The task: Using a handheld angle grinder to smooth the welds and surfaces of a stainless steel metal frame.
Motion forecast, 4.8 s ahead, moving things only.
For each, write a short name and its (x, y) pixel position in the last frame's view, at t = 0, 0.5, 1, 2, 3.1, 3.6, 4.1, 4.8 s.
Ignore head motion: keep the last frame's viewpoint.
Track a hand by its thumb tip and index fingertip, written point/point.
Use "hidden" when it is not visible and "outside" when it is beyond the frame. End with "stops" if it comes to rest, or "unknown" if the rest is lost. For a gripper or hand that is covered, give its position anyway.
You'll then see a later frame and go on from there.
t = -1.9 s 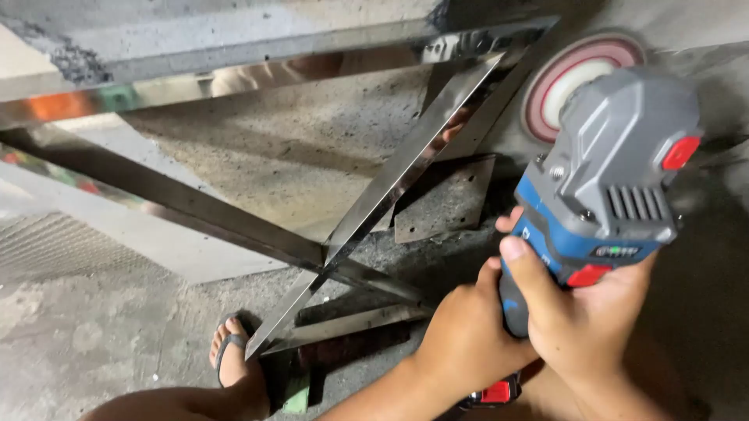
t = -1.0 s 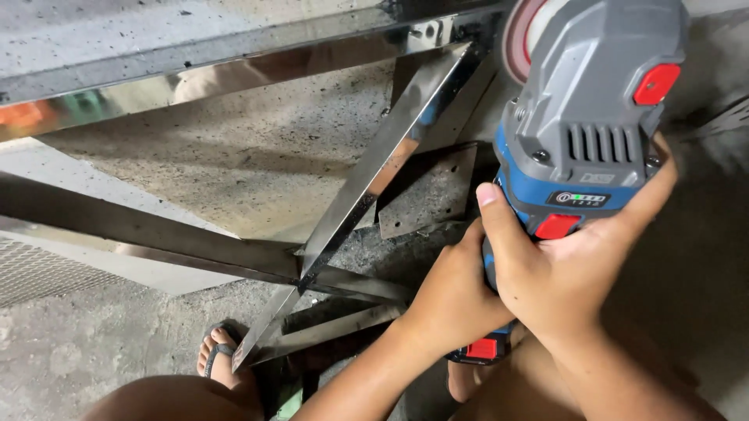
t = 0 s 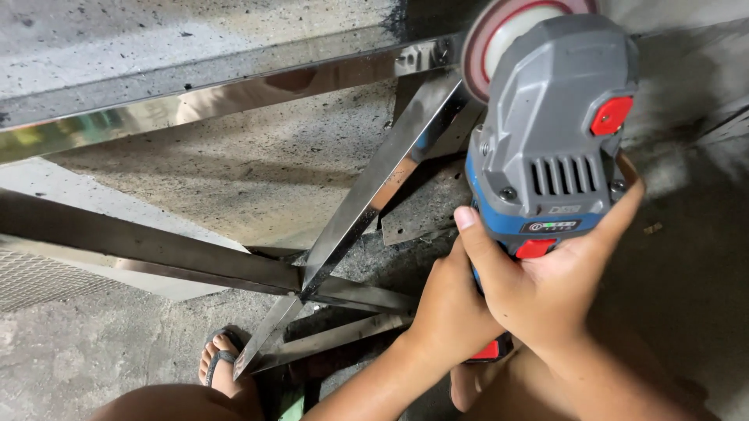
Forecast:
blue and grey cordless angle grinder: (541, 193) (565, 184) (559, 186) (577, 169) (505, 189) (560, 173) (482, 198) (531, 185)
left hand: (517, 282)/(505, 233) (523, 292)/(505, 238) (520, 289)/(504, 240) (522, 292)/(501, 231) (503, 290)/(488, 249) (509, 294)/(497, 238) (484, 290)/(477, 260) (500, 290)/(488, 246)
right hand: (473, 210)/(597, 154) (493, 203)/(619, 164) (484, 206)/(608, 164) (491, 191)/(634, 149) (427, 220)/(563, 141) (477, 198)/(631, 146) (405, 233)/(536, 151) (452, 212)/(591, 150)

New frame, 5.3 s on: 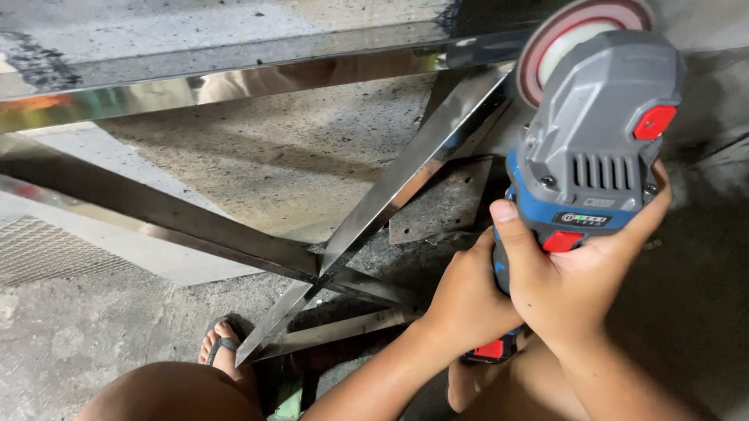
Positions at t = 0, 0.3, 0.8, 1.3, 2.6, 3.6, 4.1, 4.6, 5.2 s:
blue and grey cordless angle grinder: (577, 187) (592, 182) (506, 204) (554, 187) (506, 183) (547, 173) (501, 184) (591, 171) (586, 170)
left hand: (537, 291)/(519, 248) (544, 290)/(526, 244) (503, 280)/(501, 263) (513, 288)/(498, 241) (503, 285)/(488, 262) (515, 284)/(501, 249) (502, 275)/(482, 253) (544, 285)/(525, 247) (546, 281)/(531, 242)
right hand: (509, 204)/(628, 156) (523, 197)/(652, 152) (438, 225)/(563, 152) (479, 206)/(605, 154) (491, 230)/(567, 142) (537, 211)/(610, 148) (492, 230)/(557, 143) (596, 201)/(651, 149) (595, 200)/(658, 141)

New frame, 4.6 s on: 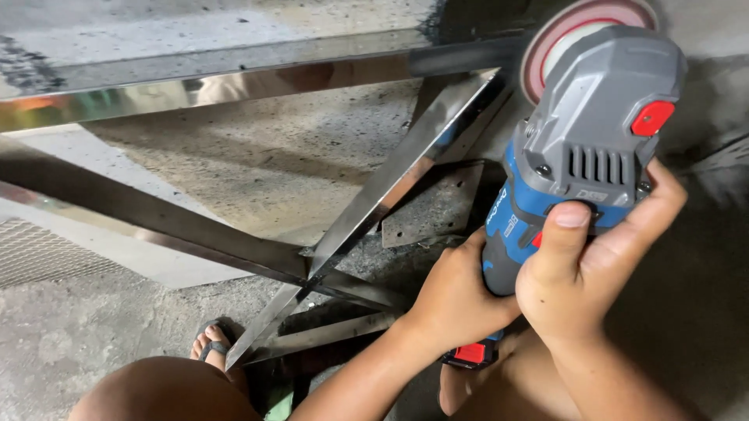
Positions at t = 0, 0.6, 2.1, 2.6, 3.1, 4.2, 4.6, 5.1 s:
blue and grey cordless angle grinder: (573, 178) (569, 177) (711, 242) (660, 143) (622, 59) (677, 140) (654, 158) (627, 184)
right hand: (575, 207)/(629, 157) (573, 207)/(635, 150) (667, 239)/(681, 223) (583, 152)/(682, 116) (573, 69)/(654, 47) (601, 155)/(609, 152) (573, 170)/(650, 126) (548, 188)/(647, 142)

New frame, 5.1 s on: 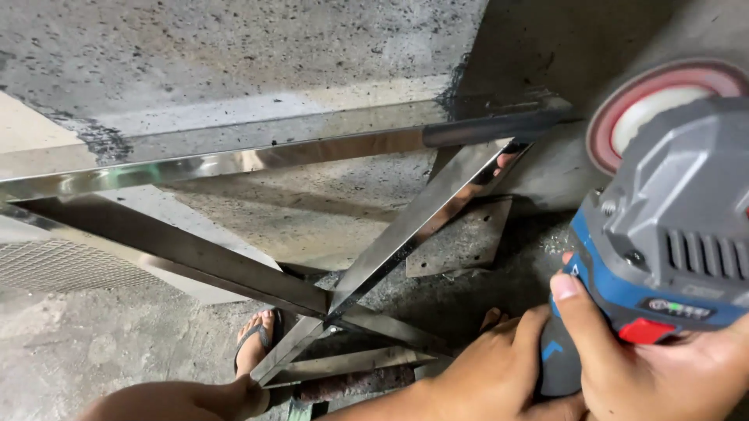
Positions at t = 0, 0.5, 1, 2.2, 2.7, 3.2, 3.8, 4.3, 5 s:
blue and grey cordless angle grinder: (655, 269) (629, 252) (616, 251) (624, 250) (602, 254) (591, 260) (614, 260) (590, 263) (594, 259)
left hand: (575, 396)/(551, 309) (567, 376)/(532, 291) (563, 372)/(528, 301) (576, 374)/(532, 299) (562, 374)/(521, 309) (553, 370)/(517, 300) (568, 373)/(523, 306) (560, 366)/(517, 302) (558, 366)/(514, 301)
right hand: (567, 267)/(674, 233) (547, 252)/(745, 199) (534, 255)/(730, 190) (539, 254)/(743, 190) (521, 264)/(708, 195) (511, 263)/(699, 200) (538, 262)/(721, 200) (519, 270)/(692, 194) (520, 263)/(702, 193)

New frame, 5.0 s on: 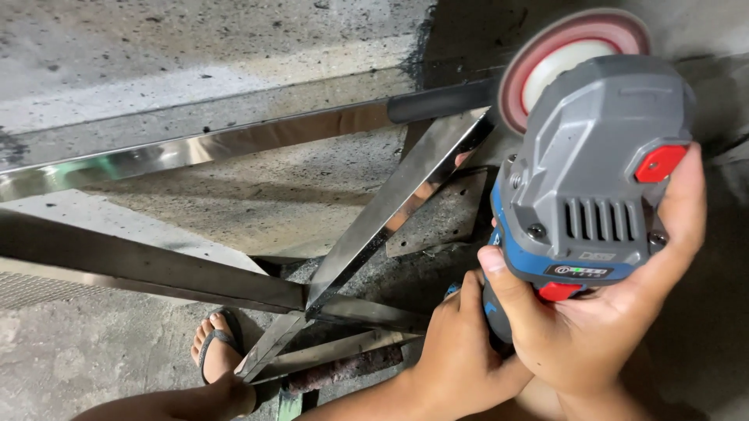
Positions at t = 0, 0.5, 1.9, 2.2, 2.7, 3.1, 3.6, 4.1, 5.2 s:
blue and grey cordless angle grinder: (571, 234) (607, 219) (584, 234) (552, 245) (581, 239) (565, 246) (558, 249) (560, 248) (570, 243)
right hand: (496, 247)/(689, 158) (526, 231)/(726, 146) (511, 243)/(710, 165) (482, 261)/(665, 173) (508, 250)/(699, 174) (494, 258)/(684, 180) (490, 263)/(668, 182) (491, 260)/(674, 182) (499, 253)/(690, 178)

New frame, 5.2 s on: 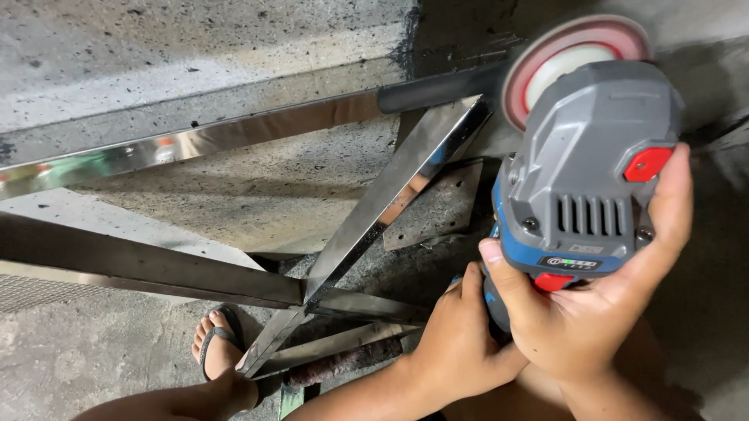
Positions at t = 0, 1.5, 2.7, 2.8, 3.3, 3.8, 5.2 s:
blue and grey cordless angle grinder: (565, 229) (537, 236) (536, 234) (536, 235) (576, 219) (532, 228) (584, 210)
left hand: (531, 333)/(494, 271) (521, 332)/(483, 263) (515, 330)/(479, 264) (516, 330)/(480, 268) (532, 331)/(493, 276) (513, 331)/(473, 272) (532, 324)/(490, 279)
right hand: (494, 240)/(682, 159) (470, 256)/(642, 161) (464, 252)/(642, 159) (466, 251)/(643, 158) (502, 231)/(695, 149) (460, 248)/(639, 153) (502, 225)/(702, 143)

